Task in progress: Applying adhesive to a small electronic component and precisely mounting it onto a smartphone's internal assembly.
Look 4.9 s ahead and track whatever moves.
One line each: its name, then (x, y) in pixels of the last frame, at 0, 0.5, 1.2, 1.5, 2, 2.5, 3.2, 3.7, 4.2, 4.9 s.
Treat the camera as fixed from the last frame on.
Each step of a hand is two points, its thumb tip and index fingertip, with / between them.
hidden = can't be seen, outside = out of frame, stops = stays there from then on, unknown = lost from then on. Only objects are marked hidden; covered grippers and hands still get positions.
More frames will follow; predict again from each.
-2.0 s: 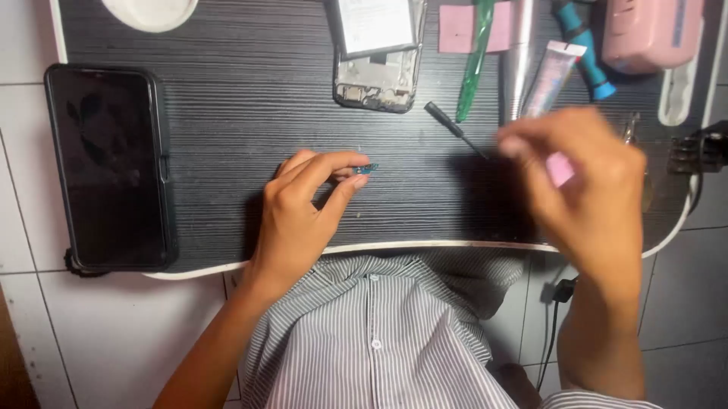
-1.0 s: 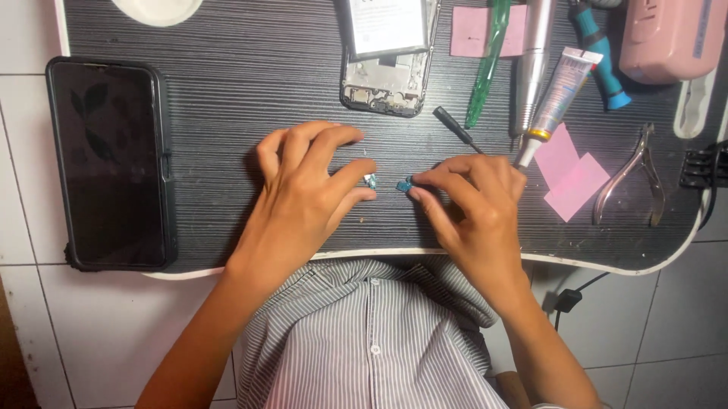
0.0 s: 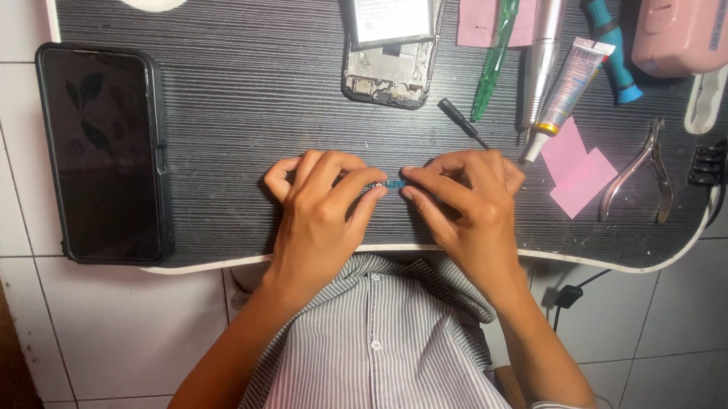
small blue circuit board piece with metal port: (380, 184) (386, 186) (403, 137) (397, 138) (388, 135) (379, 132) (420, 127) (421, 134) (422, 140) (419, 140)
small blue circuit board piece with black wire: (396, 183) (406, 182) (438, 123) (421, 134) (440, 154) (425, 182) (440, 136) stops
small black screwdriver: (465, 124) (465, 124) (465, 124) (412, 178) (401, 196) (394, 209) (465, 24) stops
left hand: (382, 186)/(383, 181) (382, 183)/(385, 187) (396, 143)/(403, 129) (392, 147)/(401, 128) (382, 144)/(389, 129) (374, 140)/(380, 111) (417, 132)/(427, 115) (418, 146)/(429, 131) stops
right hand: (406, 189)/(405, 171) (409, 187)/(419, 193) (438, 150)/(438, 143) (442, 142)/(431, 125) (461, 177)/(426, 175) (430, 198)/(425, 196) (451, 140)/(450, 114) (421, 157)/(440, 135) (447, 137)/(455, 128) (444, 141)/(455, 132)

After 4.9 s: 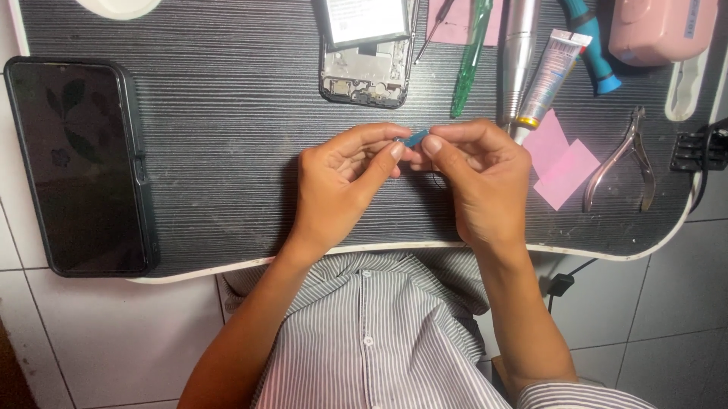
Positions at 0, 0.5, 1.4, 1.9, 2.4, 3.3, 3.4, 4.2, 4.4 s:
small blue circuit board piece with metal port: (399, 141) (400, 141) (405, 142) (407, 145) (410, 145) (410, 147) stops
left hand: (402, 145)/(411, 128) (400, 145)/(408, 128) (398, 147)/(406, 133) (401, 150)/(408, 135) (402, 150)/(409, 133) (403, 152)/(409, 137) (403, 152)/(409, 137) (405, 157)/(405, 146) (409, 154)/(411, 147)
right hand: (425, 139)/(436, 130) (422, 141)/(433, 131) (492, 131)/(491, 128) (436, 139)/(441, 123) (430, 142)/(437, 126) (431, 141)/(437, 127) (431, 141)/(437, 127) (431, 139)/(439, 130) (429, 136)/(441, 122)

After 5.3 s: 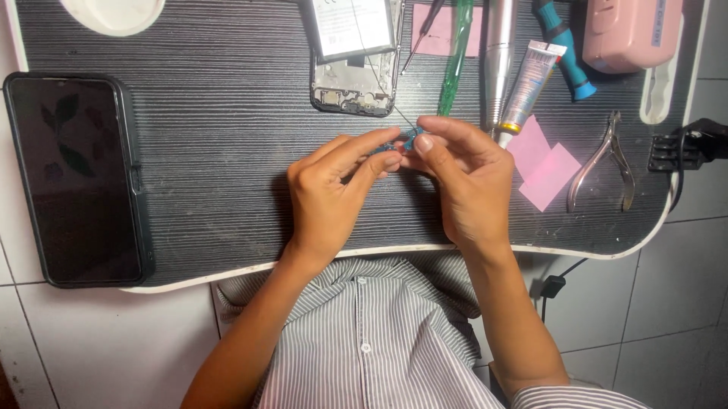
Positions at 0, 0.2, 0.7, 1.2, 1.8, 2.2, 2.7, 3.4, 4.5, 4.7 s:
small blue circuit board piece with metal port: (388, 148) (392, 149) (400, 148) (369, 166) stops
small blue circuit board piece with black wire: (411, 139) (410, 141) (411, 145) (416, 167) stops
silver and yellow glue tube: (530, 86) (530, 86) (530, 86) (530, 86) (589, 121) (466, 220) (451, 274) (419, 225) (423, 274) (423, 272)
white glue tube cap: (504, 140) (504, 140) (504, 140) (504, 140) (636, 176) (504, 218) (480, 265) (458, 193) (478, 221) (483, 214)
left hand: (394, 152)/(395, 130) (401, 153)/(402, 127) (399, 151)/(402, 132) (392, 176)/(393, 165) (510, 206)/(531, 183) (473, 240)/(473, 213) (440, 265)/(465, 275) (425, 237)/(423, 205) (429, 231)/(455, 287) (430, 233)/(454, 287)
right hand: (420, 139)/(426, 119) (417, 141)/(423, 121) (418, 145)/(425, 127) (453, 159)/(463, 156) (647, 186)/(641, 183) (521, 211)/(509, 214) (504, 241)/(494, 269) (465, 198)/(444, 184) (506, 218)/(480, 161) (488, 215)/(486, 190)

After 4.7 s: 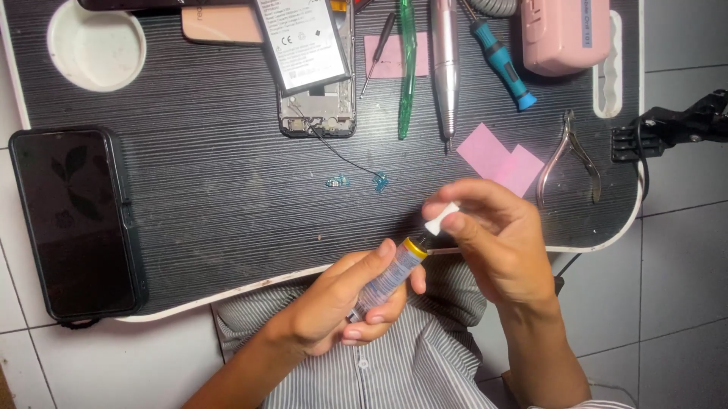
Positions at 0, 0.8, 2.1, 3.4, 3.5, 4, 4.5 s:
small blue circuit board piece with metal port: (338, 182) (338, 182) hidden (377, 171) stops
small blue circuit board piece with black wire: (380, 181) (380, 181) (381, 180) (387, 160) stops
silver and yellow glue tube: (388, 278) (367, 265) (417, 193) (452, 165) stops
white glue tube cap: (441, 219) (511, 137) stops
left hand: (391, 241)/(422, 291) (366, 232)/(407, 259) (338, 174)/(330, 172) (371, 177)/(379, 163) stops
right hand: (445, 220)/(442, 196) (513, 143)/(533, 136) (374, 185)/(411, 177) (399, 151)/(441, 135) stops

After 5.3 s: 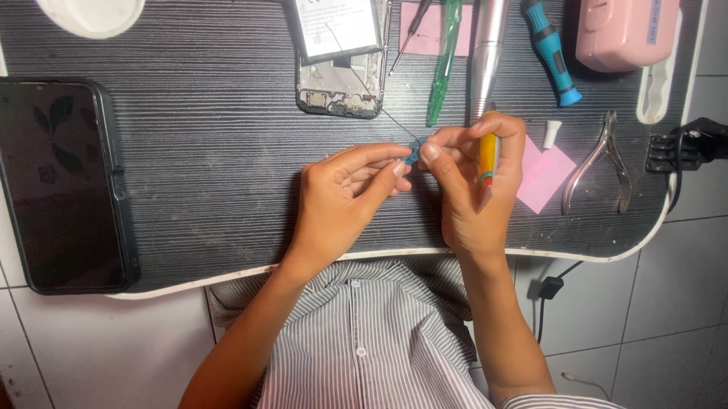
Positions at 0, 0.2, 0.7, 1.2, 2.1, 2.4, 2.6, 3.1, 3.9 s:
right hand: (428, 142)/(478, 126) (429, 141)/(476, 127) (428, 141)/(475, 127) (428, 142)/(475, 128) (435, 139)/(480, 127) (431, 143)/(477, 133) (430, 144)/(476, 138) (439, 140)/(484, 128) (423, 151)/(477, 144)

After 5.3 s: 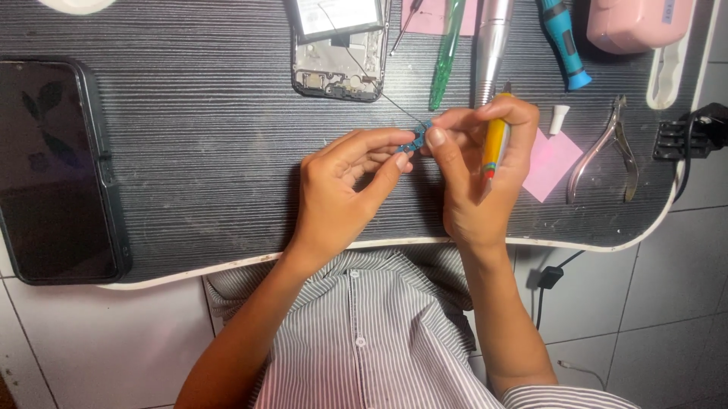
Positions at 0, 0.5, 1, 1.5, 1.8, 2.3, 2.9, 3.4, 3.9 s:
left hand: (403, 157)/(407, 138) (402, 158)/(410, 138) (403, 157)/(404, 135) (403, 156)/(395, 134) (403, 157)/(391, 147) (402, 158)/(396, 147) (405, 158)/(402, 145) (406, 156)/(391, 146) (407, 163)/(412, 150)

